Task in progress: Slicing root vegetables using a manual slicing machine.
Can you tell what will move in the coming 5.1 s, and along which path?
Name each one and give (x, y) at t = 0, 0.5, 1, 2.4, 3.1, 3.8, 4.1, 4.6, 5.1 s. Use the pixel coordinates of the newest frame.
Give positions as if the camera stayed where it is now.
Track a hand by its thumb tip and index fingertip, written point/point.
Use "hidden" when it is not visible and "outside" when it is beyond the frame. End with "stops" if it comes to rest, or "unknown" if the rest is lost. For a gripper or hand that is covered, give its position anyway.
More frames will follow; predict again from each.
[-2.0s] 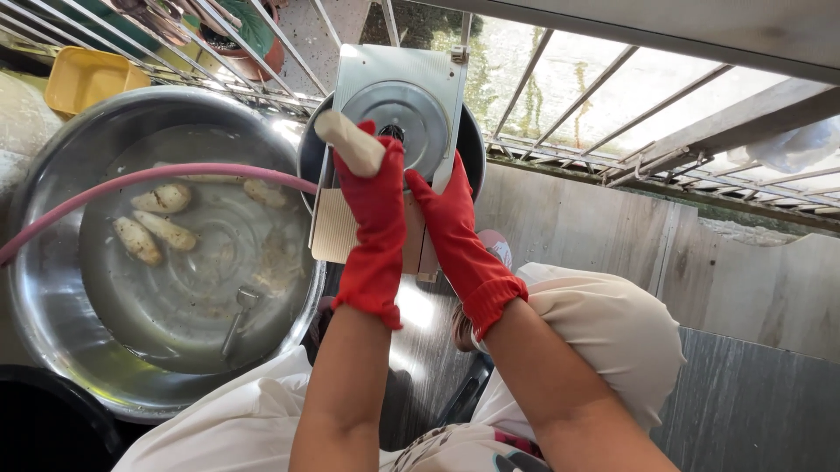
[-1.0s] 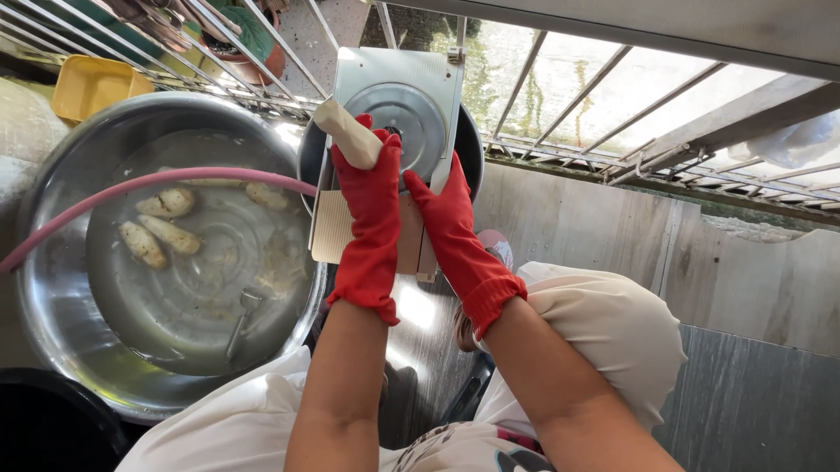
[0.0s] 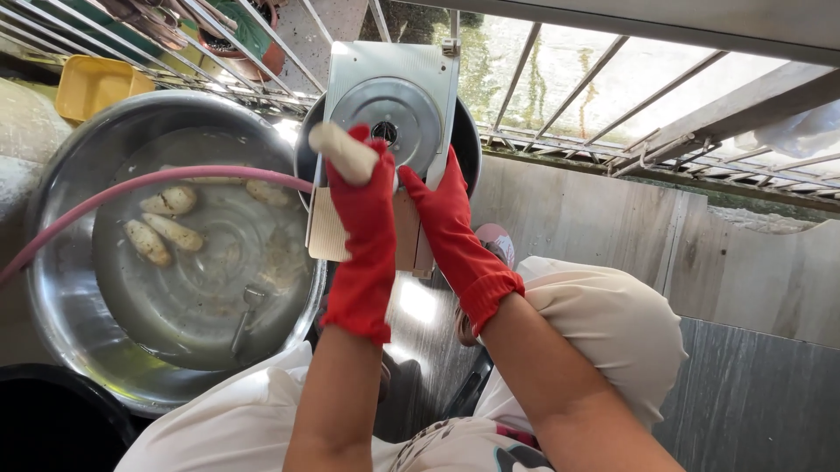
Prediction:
long peeled white radish: (345, 153) (344, 154) (340, 156) (338, 122) (308, 178) (307, 206) (314, 203) (314, 197) (269, 167)
left hand: (404, 148)/(355, 129) (400, 151)/(352, 134) (396, 152)/(344, 135) (403, 132)/(353, 110) (358, 163)/(302, 156) (349, 196)/(308, 187) (356, 201)/(312, 190) (356, 197)/(313, 183) (327, 160)/(274, 146)
right hand: (403, 164)/(447, 145) (400, 164)/(445, 144) (404, 166)/(448, 147) (401, 164)/(446, 144) (412, 178)/(451, 139) (383, 189)/(382, 185) (470, 151)/(476, 143) (487, 162)/(504, 126) (462, 171)/(458, 139)

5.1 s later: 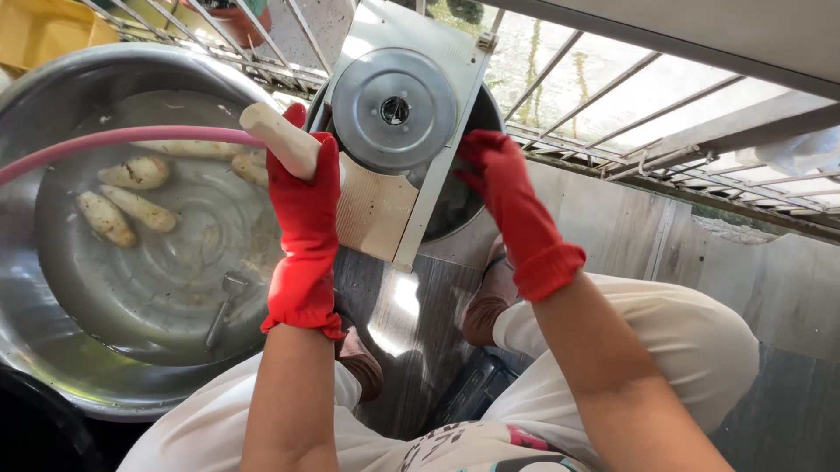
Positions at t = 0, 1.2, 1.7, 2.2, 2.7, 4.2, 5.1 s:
long peeled white radish: (286, 142) (293, 143) (289, 139) (284, 141) (279, 139) (283, 137) (370, 186)
left hand: (352, 139)/(294, 118) (336, 124)/(298, 115) (338, 135)/(293, 121) (346, 135)/(283, 120) (344, 133)/(276, 118) (318, 146)/(290, 122) (403, 185)/(367, 165)
right hand: (478, 162)/(476, 129) (393, 107)/(400, 98) (465, 143)/(472, 144) (462, 177)/(470, 151) (466, 171)/(472, 150) (392, 190)/(436, 152) (429, 148)/(485, 124)

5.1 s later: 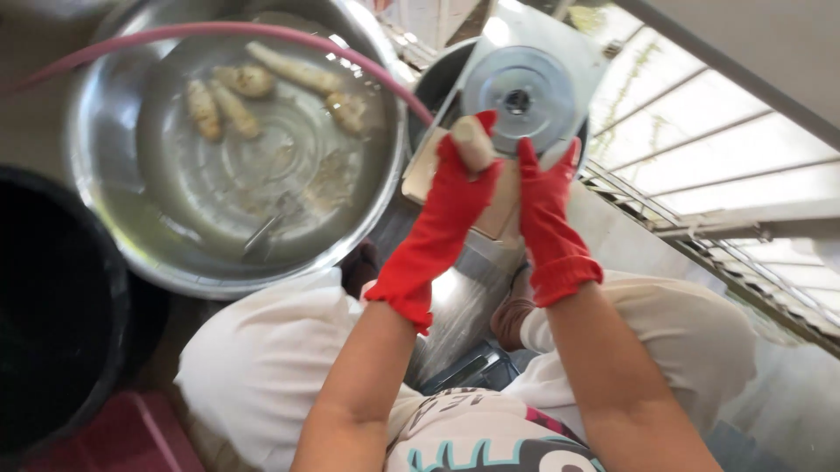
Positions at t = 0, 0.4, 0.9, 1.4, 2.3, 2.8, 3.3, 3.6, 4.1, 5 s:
long peeled white radish: (474, 146) (466, 138) (462, 140) (453, 143) (458, 144) (454, 146) (450, 149) (458, 102) (465, 110) (468, 88)
left hand: (504, 153)/(478, 126) (504, 146)/(493, 113) (499, 148)/(485, 114) (505, 147)/(465, 111) (495, 160)/(480, 116) (494, 156)/(474, 119) (492, 158)/(468, 122) (495, 113)/(468, 83) (509, 122)/(477, 87) (502, 114)/(489, 79)
right hand: (523, 138)/(578, 136) (519, 139)/(574, 137) (527, 130)/(570, 138) (532, 126)/(567, 141) stops

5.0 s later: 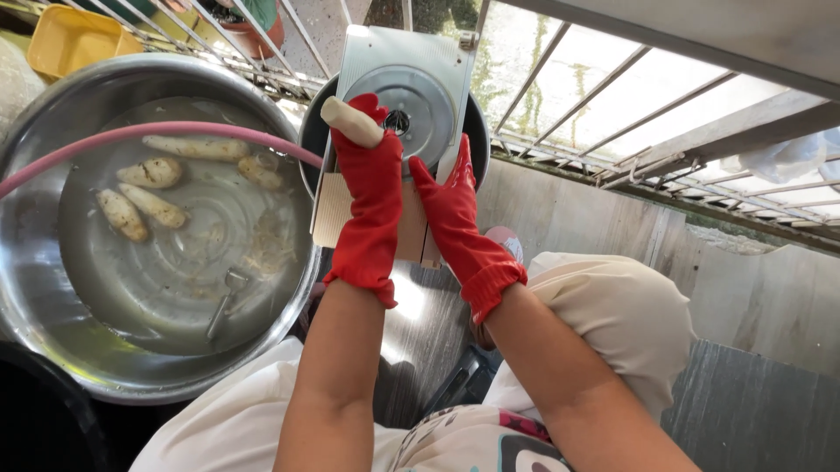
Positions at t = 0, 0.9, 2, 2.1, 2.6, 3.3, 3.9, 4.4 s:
long peeled white radish: (353, 123) (349, 129) (352, 131) (356, 170) (360, 177) (361, 145) (359, 125) (362, 127)
left hand: (398, 136)/(369, 109) (386, 127)/(339, 110) (390, 140)/(372, 107) (396, 171)/(370, 140) (396, 179)/(368, 152) (395, 151)/(361, 128) (399, 131)/(363, 106) (394, 140)/(358, 112)

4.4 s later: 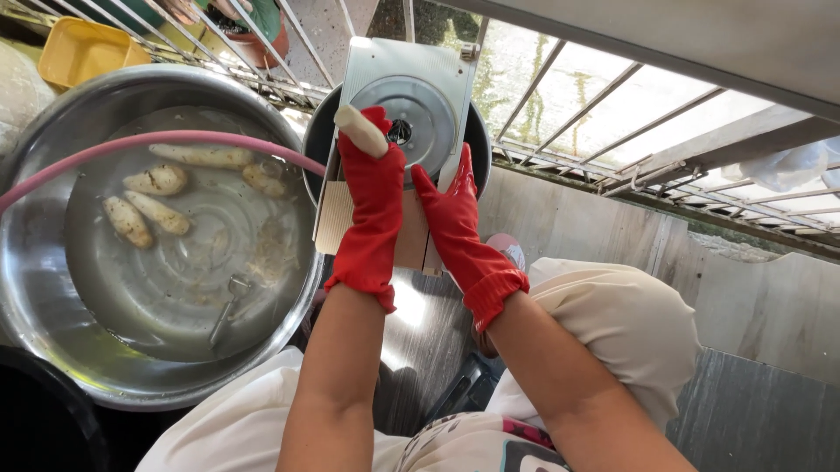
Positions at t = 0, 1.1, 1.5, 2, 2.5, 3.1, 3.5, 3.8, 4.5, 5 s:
long peeled white radish: (362, 131) (361, 176) (366, 221) (373, 210) (372, 207) (370, 179) (370, 198) (373, 186) (371, 190) (370, 179)
left hand: (394, 143)/(358, 116) (398, 171)/(362, 140) (399, 200)/(384, 187) (405, 188)/(389, 179) (404, 183)/(388, 177) (402, 157)/(389, 150) (402, 179)/(388, 172) (404, 163)/(391, 156) (406, 169)/(390, 164) (403, 161)/(389, 154)

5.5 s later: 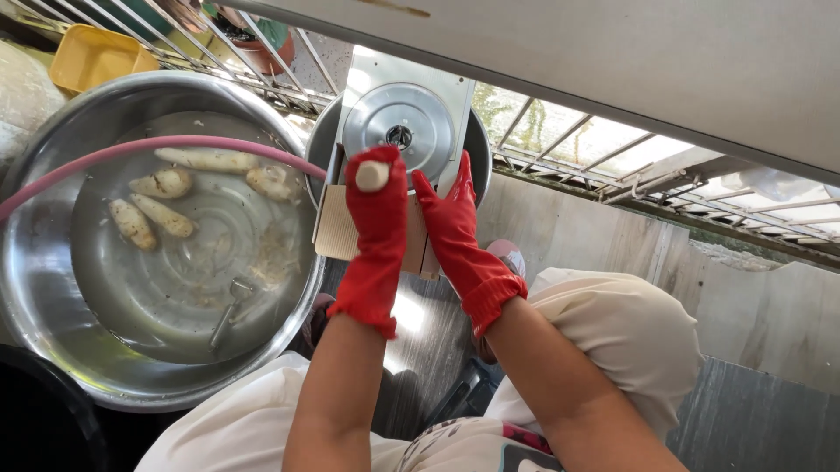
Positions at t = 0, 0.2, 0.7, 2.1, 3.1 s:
long peeled white radish: (371, 176) (374, 184) (378, 200) (381, 195) (380, 206)
left hand: (404, 157)/(390, 153) (405, 166)/(393, 159) (410, 184)/(395, 179) (413, 183)/(398, 178) (407, 195)/(396, 186)

